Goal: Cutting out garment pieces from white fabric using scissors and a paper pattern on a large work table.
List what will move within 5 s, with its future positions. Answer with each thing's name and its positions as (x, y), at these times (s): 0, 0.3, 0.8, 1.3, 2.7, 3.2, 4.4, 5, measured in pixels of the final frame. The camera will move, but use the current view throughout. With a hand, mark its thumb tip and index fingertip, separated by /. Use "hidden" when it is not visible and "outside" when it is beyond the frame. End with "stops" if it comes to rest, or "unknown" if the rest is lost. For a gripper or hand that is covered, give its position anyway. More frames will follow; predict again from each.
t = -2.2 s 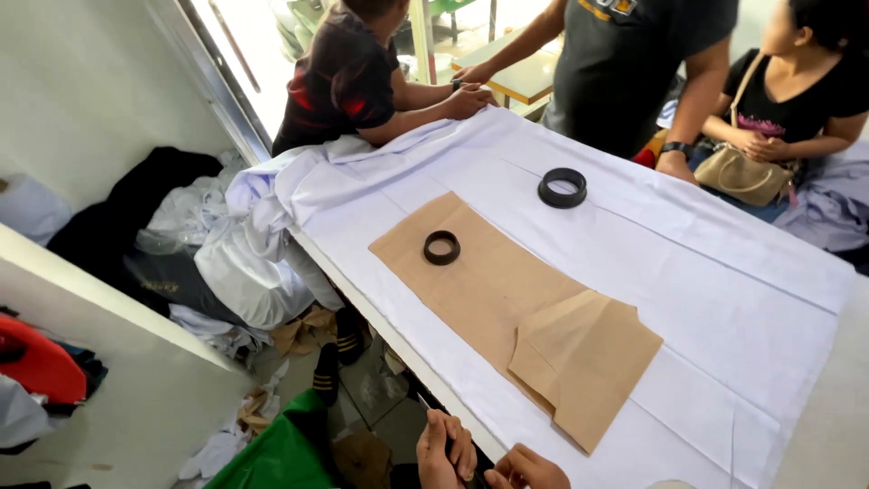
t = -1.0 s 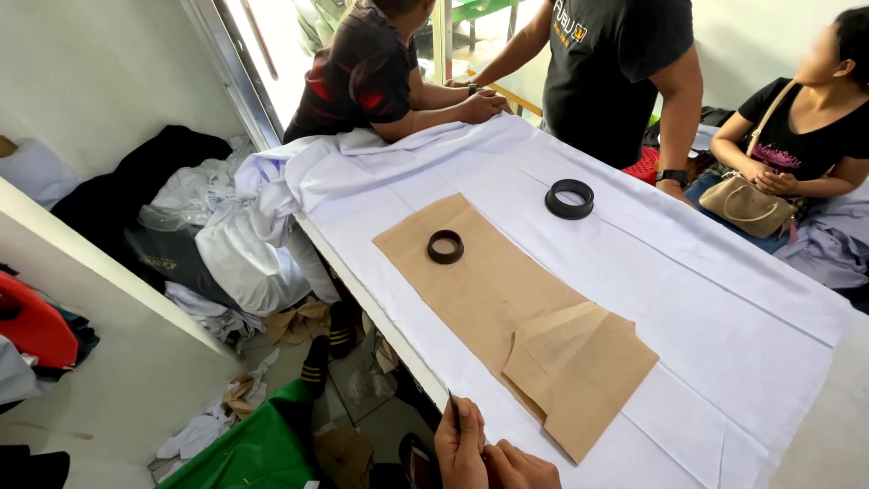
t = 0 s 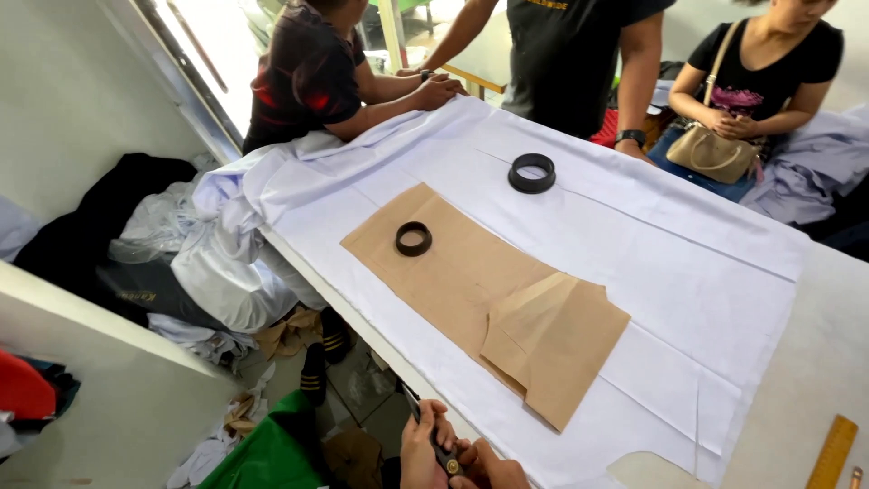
black tailor's scissors: (448, 460) (458, 454) (469, 465) (473, 465) (469, 463) (471, 465) (473, 454) (476, 368)
left hand: (419, 401)/(443, 411) (417, 375)/(435, 410) (444, 368)/(457, 414) (455, 358)/(462, 403) (451, 370)/(457, 416) (454, 363)/(462, 410) (460, 353)/(464, 398) (492, 332)/(492, 336)
right hand: (447, 475)/(466, 468) (462, 460)/(472, 464) (492, 465)/(496, 481) (487, 473)/(493, 473) (493, 466)/(495, 480) (479, 473)/(495, 483) (479, 459)/(491, 476) unknown

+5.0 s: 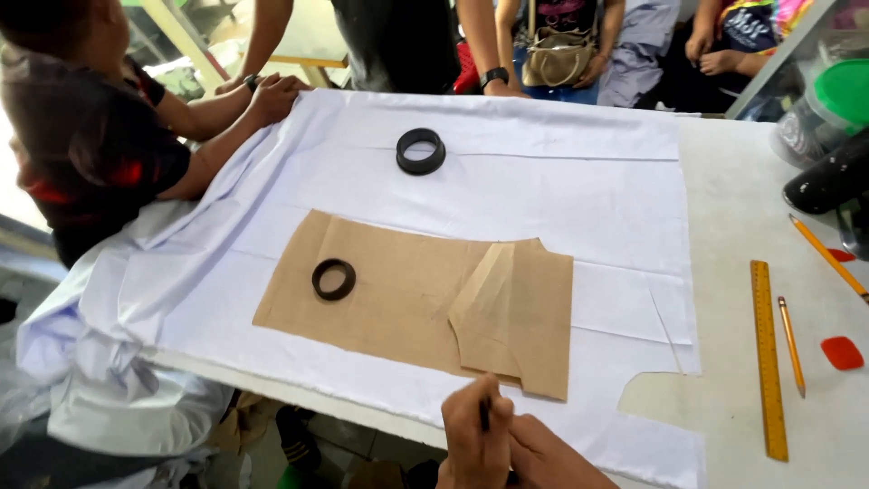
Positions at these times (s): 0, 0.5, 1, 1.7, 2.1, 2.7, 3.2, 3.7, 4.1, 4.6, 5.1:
black tailor's scissors: (492, 441) (429, 409) (517, 439) (560, 421) (528, 389) (534, 411) (549, 416) (551, 411) (550, 415) (550, 410) (556, 404)
left hand: (485, 387)/(489, 395) (488, 434)/(473, 438) (550, 445)/(512, 452) (587, 359)/(568, 390) (523, 287)/(523, 335) (537, 313)/(533, 354) (561, 324)/(553, 361) (563, 322)/(554, 359) (560, 317)/(554, 358) (559, 320)/(552, 360) (566, 313)/(561, 353)

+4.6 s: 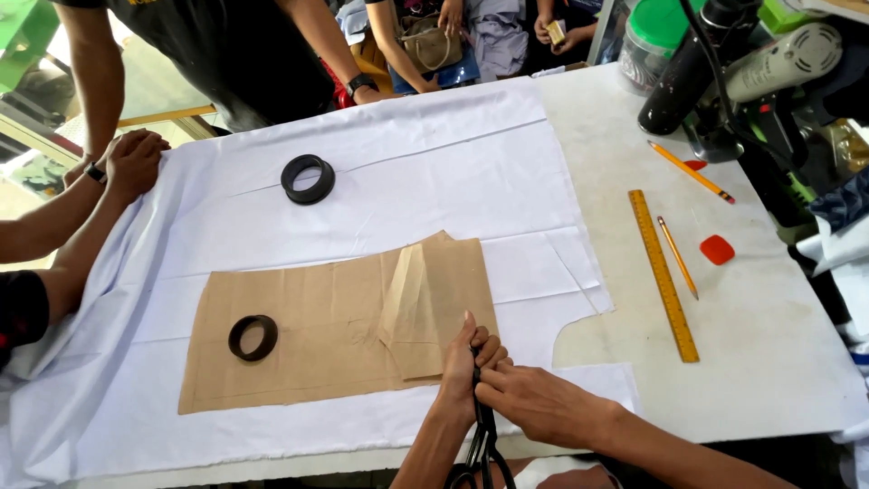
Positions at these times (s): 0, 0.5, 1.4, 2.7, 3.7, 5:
black tailor's scissors: (481, 398) (482, 391) (474, 385) (479, 392) (484, 379) (495, 390)
left hand: (468, 309)/(473, 349) (471, 301)/(475, 341) (462, 296)/(465, 337) (468, 300)/(470, 340) (477, 289)/(478, 327) (498, 298)/(492, 334)
right hand: (514, 399)/(505, 412) (492, 396)/(501, 402) (508, 394)/(499, 401) (524, 400)/(505, 407) (492, 382)/(505, 389) (515, 398)/(516, 400)

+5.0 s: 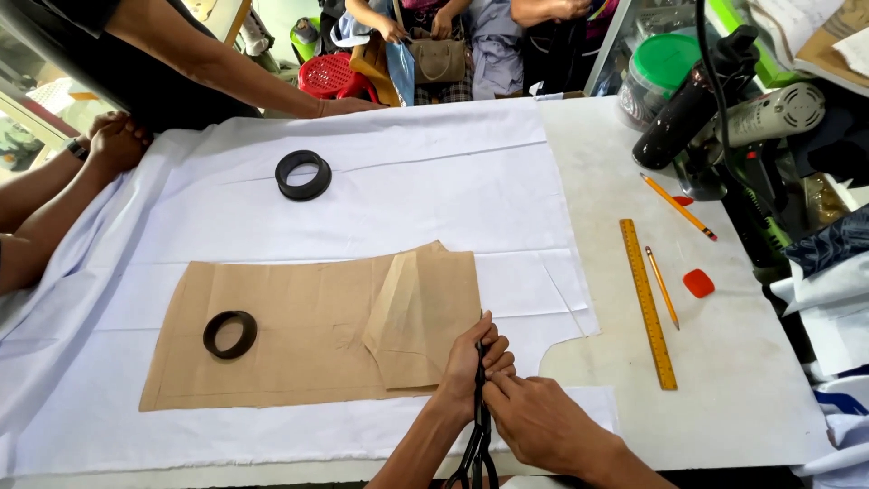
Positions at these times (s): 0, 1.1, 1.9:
black tailor's scissors: (482, 399) (486, 395) (470, 368)
left hand: (492, 308)/(484, 343) (498, 305)/(490, 342) (442, 269)/(452, 311)
right hand: (501, 409)/(501, 411) (523, 415)/(502, 415) (494, 429)/(487, 363)

